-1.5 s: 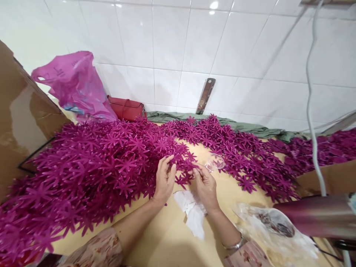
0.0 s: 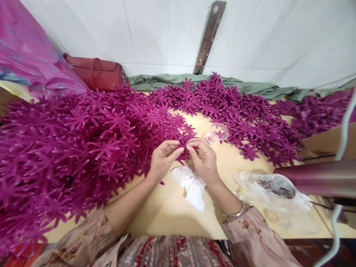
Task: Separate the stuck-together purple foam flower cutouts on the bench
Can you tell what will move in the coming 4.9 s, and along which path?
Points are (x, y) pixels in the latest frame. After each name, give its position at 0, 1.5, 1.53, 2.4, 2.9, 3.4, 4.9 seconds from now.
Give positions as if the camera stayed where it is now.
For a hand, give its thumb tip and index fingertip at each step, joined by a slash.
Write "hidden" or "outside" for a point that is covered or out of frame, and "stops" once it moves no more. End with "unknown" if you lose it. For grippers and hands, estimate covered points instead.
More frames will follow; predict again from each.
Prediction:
bunch of purple foam flower cutouts: (184, 148) (194, 138) (195, 138) (191, 141) (190, 144) (187, 138) (187, 142)
left hand: (184, 149)/(180, 144) (169, 140)/(168, 138) (170, 140)/(168, 138) (172, 141)/(173, 139) (188, 166)/(189, 144) (181, 147)/(184, 137) (167, 142)/(159, 138)
right hand: (189, 146)/(187, 148) (202, 136)/(199, 138) (201, 137)/(199, 138) (196, 140)/(196, 144) (197, 145)/(191, 134) (192, 145)/(189, 137) (207, 135)/(196, 136)

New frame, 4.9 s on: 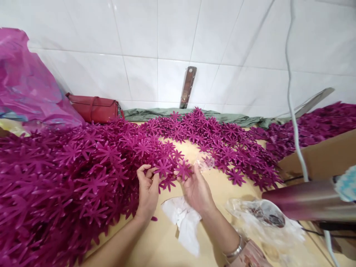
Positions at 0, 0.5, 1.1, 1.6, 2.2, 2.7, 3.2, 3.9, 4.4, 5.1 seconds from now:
bunch of purple foam flower cutouts: (177, 171) (170, 171) (172, 176) (174, 171) (175, 177) (177, 172) (174, 171) (181, 175) (172, 172) (174, 175)
left hand: (158, 171)/(150, 168) (160, 171)/(155, 173) (167, 175)/(161, 176) (158, 171)/(160, 170) (170, 176)/(170, 175) (161, 171)/(156, 162) (155, 170)/(162, 165) (171, 187)/(176, 174) (166, 175)/(164, 167) (172, 179)/(169, 168)
right hand: (194, 164)/(184, 165) (183, 171)/(180, 159) (178, 172)/(176, 175) (189, 165)/(181, 164) (175, 173)/(181, 177) (181, 169)/(183, 172) (184, 167)/(184, 179) (189, 168)/(186, 153) (176, 176)/(176, 169) (177, 175)/(175, 175)

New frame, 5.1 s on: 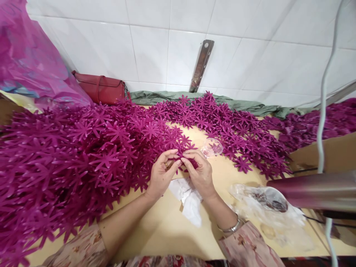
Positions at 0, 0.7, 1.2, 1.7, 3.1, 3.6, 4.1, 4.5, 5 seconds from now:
left hand: (179, 161)/(176, 151) (166, 152)/(160, 145) (168, 153)/(164, 147) (178, 158)/(170, 149) (173, 153)/(175, 150) (171, 153)/(170, 149) (174, 153)/(174, 153) (166, 149)/(165, 150) (165, 149)/(164, 146)
right hand: (184, 158)/(182, 158) (197, 150)/(191, 152) (189, 153)/(182, 144) (183, 155)/(180, 157) (183, 153)/(184, 154) (182, 154)/(184, 156) (180, 154)/(181, 156) (185, 150)/(185, 150) (189, 149)/(188, 148)

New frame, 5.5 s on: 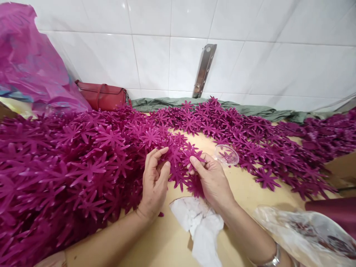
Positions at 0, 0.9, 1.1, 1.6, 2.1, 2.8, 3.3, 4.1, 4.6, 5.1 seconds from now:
bunch of purple foam flower cutouts: (188, 168) (184, 171) (183, 170) (181, 165) (180, 165) (185, 167) (185, 173) (184, 170) (183, 168) (185, 171)
left hand: (166, 162)/(168, 150) (171, 160)/(170, 160) (175, 161)/(175, 161) (166, 159)/(164, 151) (172, 161)/(166, 151) (183, 169)/(175, 157) (184, 169)/(178, 162) (160, 154)/(159, 157) (164, 155)/(163, 157) (184, 166)/(179, 163)
right hand: (189, 156)/(192, 162) (197, 157)/(190, 151) (186, 163)/(185, 158) (196, 162)/(193, 144) (189, 163)/(186, 159) (187, 164)/(186, 164) (186, 163)/(186, 165) unknown

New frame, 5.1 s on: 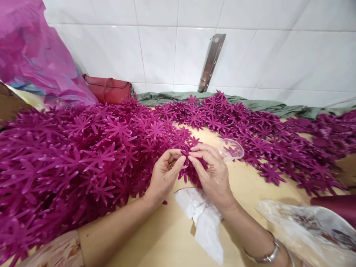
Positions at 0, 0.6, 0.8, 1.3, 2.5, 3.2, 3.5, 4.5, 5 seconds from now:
left hand: (188, 157)/(184, 155) (172, 150)/(169, 151) (171, 149)/(168, 149) (171, 148)/(169, 150) (181, 154)/(169, 146) (182, 154)/(172, 149) (184, 154)/(175, 154) (173, 152)/(171, 147) (180, 153)/(173, 147)
right hand: (192, 156)/(189, 157) (198, 149)/(197, 152) (212, 144)/(200, 149) (196, 150)/(196, 154) (188, 156)/(190, 151) (190, 157)/(187, 148) (186, 158)/(185, 156) (190, 155)/(195, 147) (194, 152)/(197, 148)

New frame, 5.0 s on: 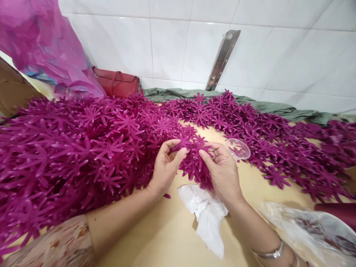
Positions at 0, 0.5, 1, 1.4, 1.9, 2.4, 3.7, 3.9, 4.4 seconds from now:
left hand: (186, 149)/(180, 143) (187, 152)/(179, 143) (193, 155)/(186, 148) (194, 155)/(186, 150) (183, 147)/(176, 144) (181, 148)/(179, 143) (185, 152)/(182, 143) (179, 148)/(184, 144) (193, 156)/(184, 146)
right hand: (201, 149)/(203, 145) (201, 149)/(199, 147) (198, 153)/(197, 151) (198, 153)/(195, 156) (215, 145)/(212, 143) (208, 145)/(206, 147) (213, 146)/(208, 142) (207, 149)/(206, 139) (197, 154)/(195, 154)

